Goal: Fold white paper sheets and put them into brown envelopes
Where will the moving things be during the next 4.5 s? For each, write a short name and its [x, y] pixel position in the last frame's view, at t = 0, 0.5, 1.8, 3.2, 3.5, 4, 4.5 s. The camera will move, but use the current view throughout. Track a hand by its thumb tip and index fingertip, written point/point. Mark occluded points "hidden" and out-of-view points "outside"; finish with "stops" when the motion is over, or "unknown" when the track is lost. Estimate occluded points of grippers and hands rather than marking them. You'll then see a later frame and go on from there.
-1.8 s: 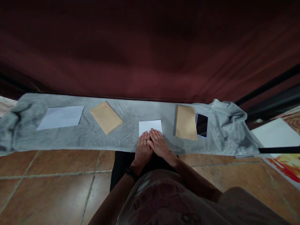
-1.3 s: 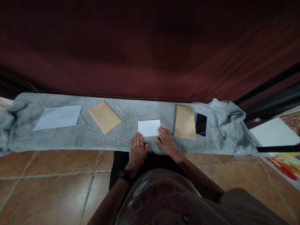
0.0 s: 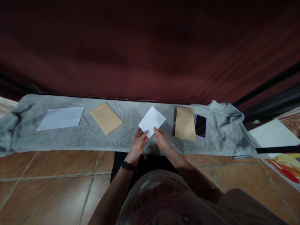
folded white paper: [152, 122] [150, 130] [148, 132] stops
right hand: [155, 127]/[150, 128] [161, 132]/[160, 132] [157, 144]/[152, 141] [159, 143]/[156, 137] [159, 140]/[156, 134] [156, 132]/[154, 125] [156, 132]/[154, 125]

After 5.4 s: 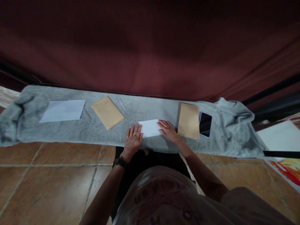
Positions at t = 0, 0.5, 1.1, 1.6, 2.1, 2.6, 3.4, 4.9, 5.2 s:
left hand: [141, 135]/[141, 126] [156, 137]/[156, 128] [154, 142]/[152, 132] [156, 149]/[151, 135] [156, 149]/[153, 135] [154, 140]/[153, 129] [154, 134]/[155, 125] [159, 143]/[160, 133] [159, 142]/[160, 133]
right hand: [160, 130]/[156, 124] [161, 130]/[156, 125] [158, 134]/[156, 128] [158, 141]/[155, 132] [157, 141]/[155, 132] [157, 137]/[155, 128] [157, 134]/[156, 125] [162, 142]/[159, 134] [163, 141]/[159, 134]

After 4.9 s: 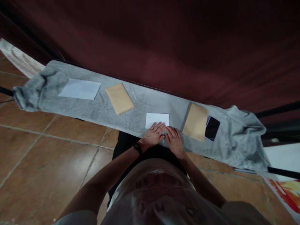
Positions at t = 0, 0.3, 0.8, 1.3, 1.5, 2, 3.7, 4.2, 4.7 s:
left hand: [163, 136]/[166, 128] [164, 136]/[166, 127] [169, 129]/[171, 122] [163, 123]/[164, 115] [159, 128]/[161, 120] [151, 128]/[156, 125] [150, 130]/[155, 126] [157, 127]/[157, 119] [161, 128]/[156, 118]
right hand: [166, 136]/[165, 129] [167, 136]/[165, 128] [169, 136]/[165, 130] [169, 135]/[165, 129] [168, 134]/[164, 127] [161, 130]/[160, 124] [174, 117]/[171, 117] [157, 127]/[156, 120] [162, 124]/[164, 117]

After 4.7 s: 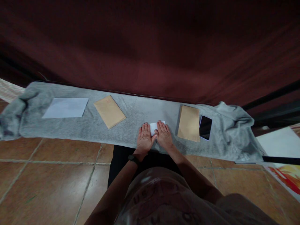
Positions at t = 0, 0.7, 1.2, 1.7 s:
left hand: [155, 135]/[149, 125] [154, 143]/[148, 132] [156, 150]/[150, 138] [156, 152]/[152, 139]
right hand: [156, 131]/[157, 124] [159, 132]/[162, 123] [157, 134]/[156, 126] [145, 134]/[142, 128]

